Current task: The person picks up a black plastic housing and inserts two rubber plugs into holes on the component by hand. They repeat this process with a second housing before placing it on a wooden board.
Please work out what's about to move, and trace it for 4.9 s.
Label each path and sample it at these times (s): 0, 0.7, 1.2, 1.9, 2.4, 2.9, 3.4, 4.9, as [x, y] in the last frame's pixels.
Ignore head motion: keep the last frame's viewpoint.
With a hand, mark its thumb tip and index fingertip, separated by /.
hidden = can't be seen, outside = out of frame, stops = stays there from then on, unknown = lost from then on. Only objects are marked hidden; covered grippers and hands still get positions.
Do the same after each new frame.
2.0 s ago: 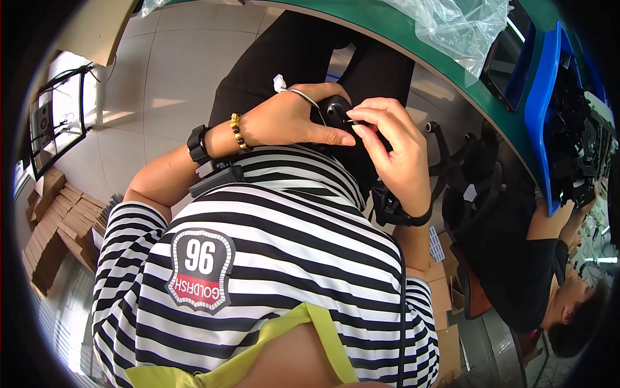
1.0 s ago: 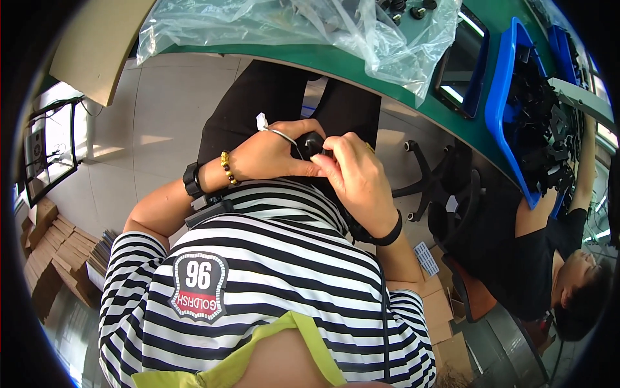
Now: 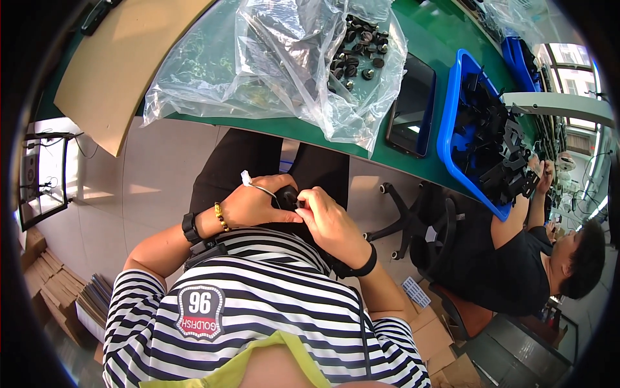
right hand: [291, 212]/[305, 204] [297, 211]/[308, 207] [293, 211]/[307, 207] [295, 210]/[311, 205] [295, 208]/[314, 208] [299, 205]/[307, 194] [296, 197]/[302, 185] [297, 206]/[303, 193]

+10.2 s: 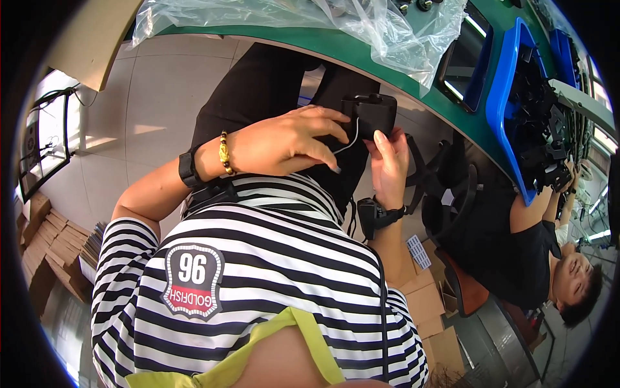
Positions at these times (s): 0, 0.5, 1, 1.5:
black plastic housing with white cable: [371, 116] [343, 125] [323, 139] [304, 137]
left hand: [318, 159]/[339, 152] [334, 126]/[342, 111] [309, 133]/[329, 126] [299, 134]/[311, 130]
right hand: [373, 134]/[379, 122] [342, 152]/[359, 126] [359, 152]/[369, 140] outside

